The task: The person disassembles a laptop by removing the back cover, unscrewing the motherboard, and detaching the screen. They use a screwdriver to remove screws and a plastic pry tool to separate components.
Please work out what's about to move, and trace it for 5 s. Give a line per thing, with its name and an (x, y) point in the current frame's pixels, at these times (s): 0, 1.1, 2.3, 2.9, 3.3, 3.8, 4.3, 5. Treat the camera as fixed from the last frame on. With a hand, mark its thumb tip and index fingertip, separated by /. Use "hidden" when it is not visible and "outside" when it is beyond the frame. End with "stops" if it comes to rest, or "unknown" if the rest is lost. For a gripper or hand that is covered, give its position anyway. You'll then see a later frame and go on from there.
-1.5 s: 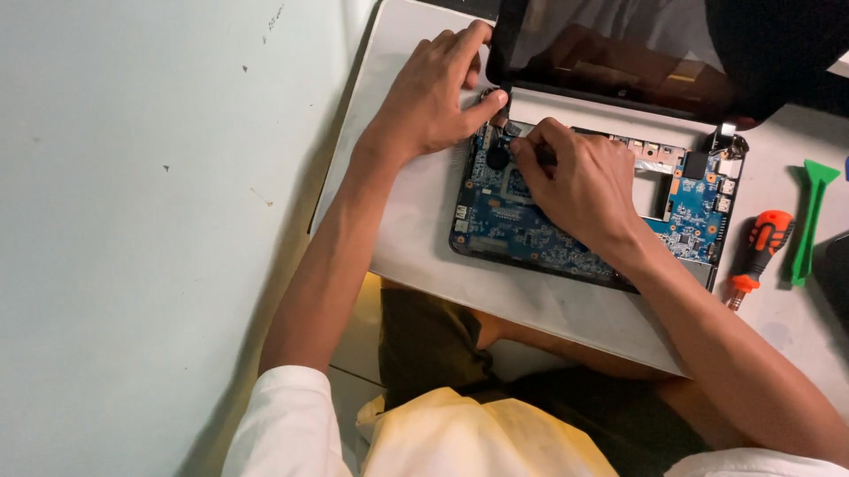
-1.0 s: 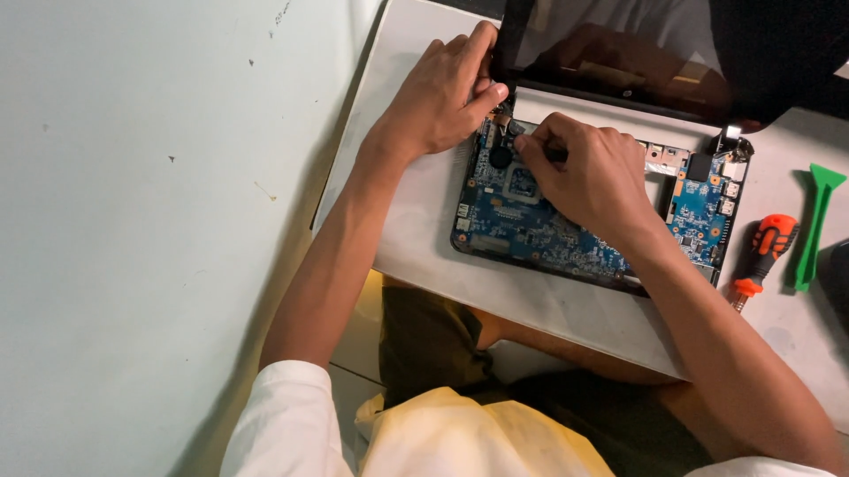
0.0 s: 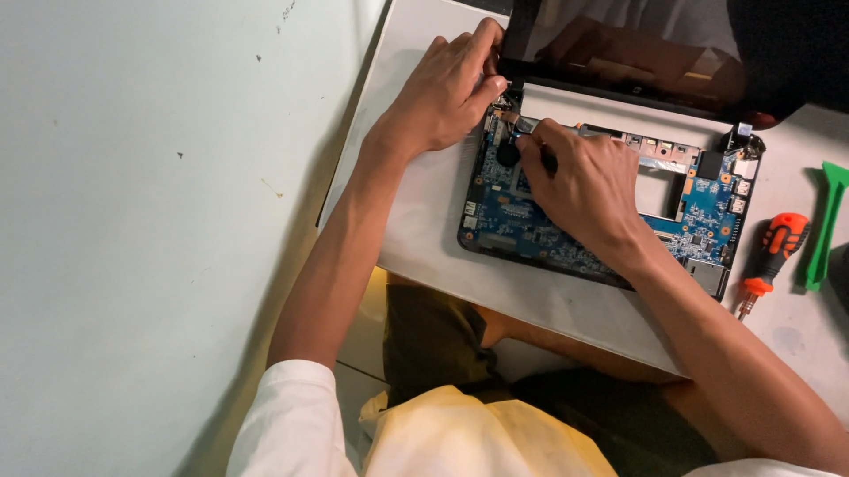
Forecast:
black curved tweezers: (547, 158) (551, 151) (530, 143) (529, 136) (529, 133) (532, 136) (533, 136) (711, 117)
right hand: (524, 138)/(546, 160) (523, 129)/(544, 159) (516, 143)/(506, 116) (520, 131)/(512, 113) (521, 127)/(514, 112) (523, 134)/(519, 112) (528, 136)/(518, 118) (715, 48)/(708, 52)

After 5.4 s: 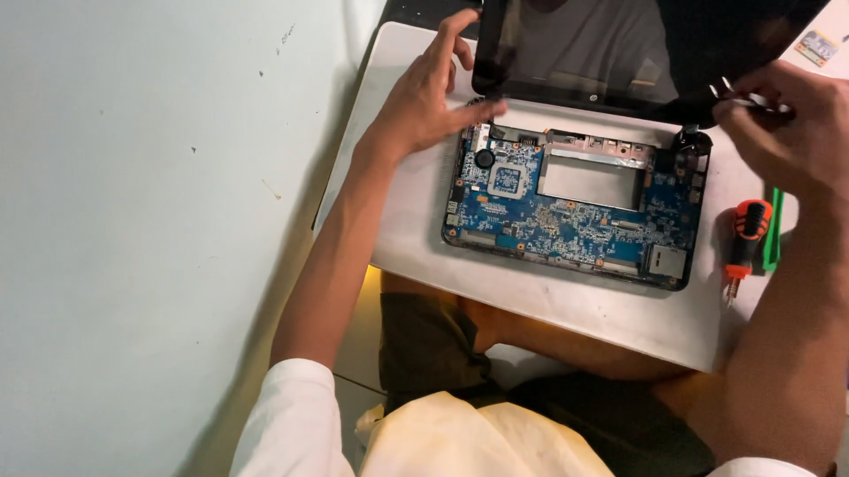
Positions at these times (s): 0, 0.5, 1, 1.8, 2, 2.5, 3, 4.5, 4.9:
blue laptop motherboard: (573, 219) (573, 219) (573, 219) (570, 218) (570, 217) (561, 214) (589, 224) (595, 212) (598, 209)
black curved tweezers: (753, 102) (746, 168) (743, 167) stops
left hand: (497, 108)/(475, 25) (459, 70)/(469, 64) (471, 80)/(473, 78) (503, 110)/(496, 102) (522, 127)/(512, 118) (505, 266)/(513, 147) (514, 280)/(497, 137) (510, 261)/(473, 122) (507, 255)/(511, 166)
right hand: (725, 104)/(730, 99) (733, 151)/(751, 139) (685, 165)/(688, 147) (676, 266)/(666, 255) (678, 274)/(674, 255) (659, 277)/(659, 248) (692, 278)/(699, 232) (721, 195)/(730, 153) (759, 180)/(753, 120)

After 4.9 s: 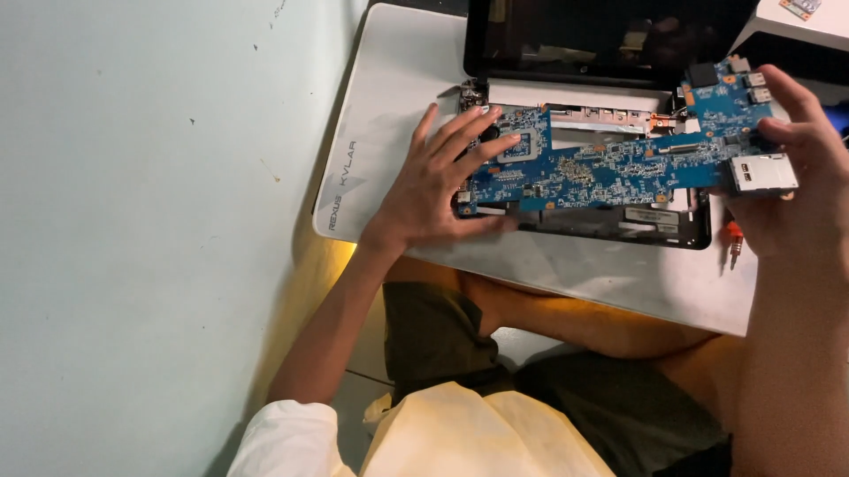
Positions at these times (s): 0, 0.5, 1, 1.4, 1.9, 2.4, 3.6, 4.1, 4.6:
blue laptop motherboard: (604, 168) (612, 140) (607, 119) (600, 115) (592, 100) (584, 100) outside outside outside
left hand: (512, 225)/(512, 133) (490, 186)/(502, 124) (478, 177)/(491, 114) (483, 176)/(491, 115) (467, 167)/(482, 113) (456, 181)/(469, 129) (527, 209)/(528, 116) (531, 185)/(523, 135) (541, 219)/(556, 159)
right hand: (767, 125)/(755, 68) (671, 113)/(632, 100) (530, 92)/(477, 74) (495, 102)/(468, 84) (485, 100)/(469, 84) (521, 60)/(493, 54) outside unknown

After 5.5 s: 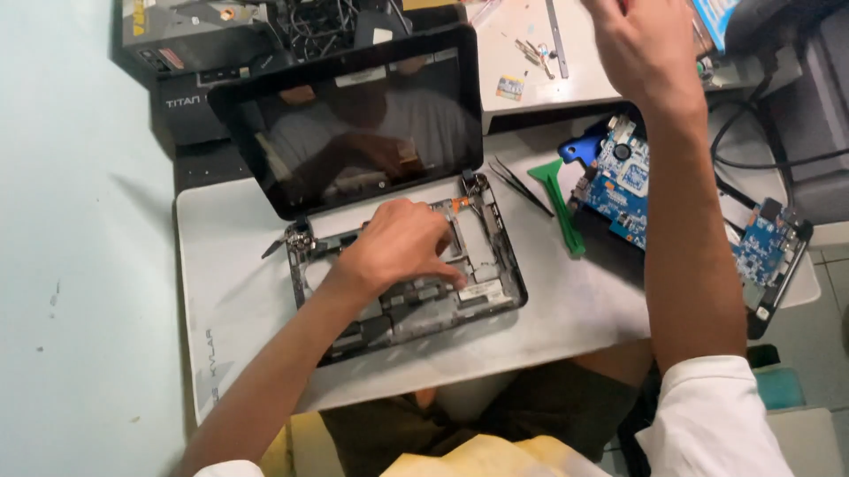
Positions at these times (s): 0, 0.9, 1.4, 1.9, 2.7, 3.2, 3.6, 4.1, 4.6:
orange and black screwdriver: hidden (551, 38) (663, 48) (533, 148) (545, 146) (547, 105) (563, 122) (535, 114) (533, 114)
black laptop with opened chassis: (387, 212) (407, 239) (393, 218) (399, 205) (398, 201) (398, 201) (398, 201) (398, 194) (401, 194)
left hand: (462, 293)/(427, 260) (472, 316)/(449, 287) (468, 239)/(450, 231) (484, 205)/(463, 173) (489, 212)/(463, 185) (488, 187)/(492, 157) (486, 164)/(494, 142) (465, 158)/(473, 96) (474, 161)/(473, 94)
right hand: (581, 3)/(600, 23) (543, 45)/(570, 38) (597, 44)/(605, 57) (524, 167)/(553, 161) (534, 167)/(528, 158) (577, 61)/(564, 76) (562, 75)/(555, 104) (543, 79)/(539, 94) (544, 83)/(534, 91)

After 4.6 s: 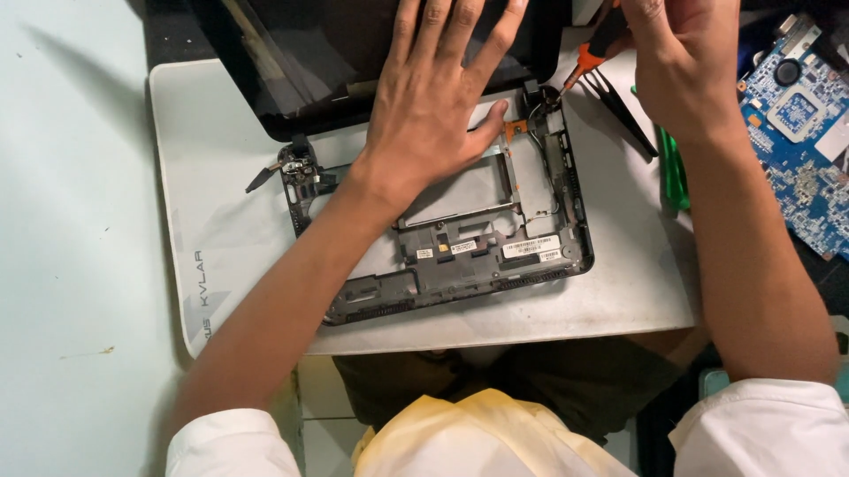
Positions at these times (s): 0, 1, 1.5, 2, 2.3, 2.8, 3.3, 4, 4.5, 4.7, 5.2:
orange and black screwdriver: (604, 34) (563, 60) (563, 53) (556, 53) (550, 52) (552, 50) (559, 48) (604, 146) (599, 182) stops
black laptop with opened chassis: (411, 135) (416, 139) (404, 142) (402, 139) (394, 138) (396, 135) (394, 149) (400, 143) stops
left hand: (511, 98)/outside (424, 54)/(455, 31) (374, 110)/(386, 103) (353, 141)/(360, 141) (361, 146)/(364, 148) (367, 153)/(366, 157) (521, 68)/(499, 86) (500, 131)/(519, 116) (506, 122)/(538, 80) (506, 116)/(543, 69) (511, 137)/(546, 93)
right hand: outside (529, 97)/(561, 71) (538, 63)/(548, 80) (533, 67)/(545, 85) (527, 65)/(537, 82) (537, 65)/(540, 81) (563, 47)/(554, 62) (590, 115)/(595, 109) (572, 139)/(601, 114) (557, 123)/(566, 112) (564, 114)/(558, 102)

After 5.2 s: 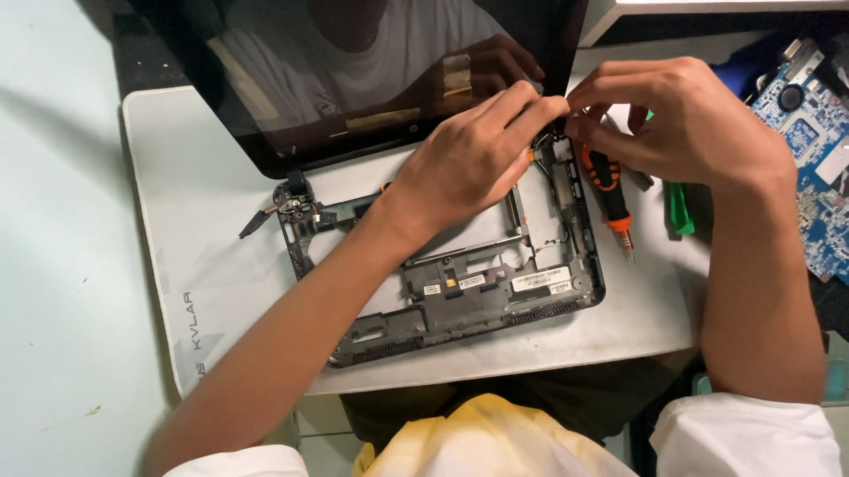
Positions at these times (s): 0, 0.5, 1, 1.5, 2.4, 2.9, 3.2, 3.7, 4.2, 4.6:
black curved tweezers: (637, 172) (637, 172) (634, 107) (665, 150) (620, 154) (616, 166) (574, 153) (571, 166) (596, 200) (607, 205)
black laptop with opened chassis: (418, 166) (418, 166) (418, 166) (418, 166) (431, 167) (438, 177) (448, 173) (437, 191) (474, 204) (479, 205)
left hand: (519, 152)/(560, 110) (519, 157)/(562, 111) (513, 139)/(552, 105) (518, 132)/(557, 101) (518, 79)/(518, 6) (508, 81)/(516, 10) unknown
right hand: (575, 129)/(568, 117) (602, 95)/(600, 101) (630, 107)/(624, 92) (611, 132)/(636, 123) (609, 130)/(622, 132) (596, 133)/(618, 135) (534, 157)/(601, 135) (521, 160)/(566, 119) (568, 165)/(589, 196) (555, 176)/(577, 186)

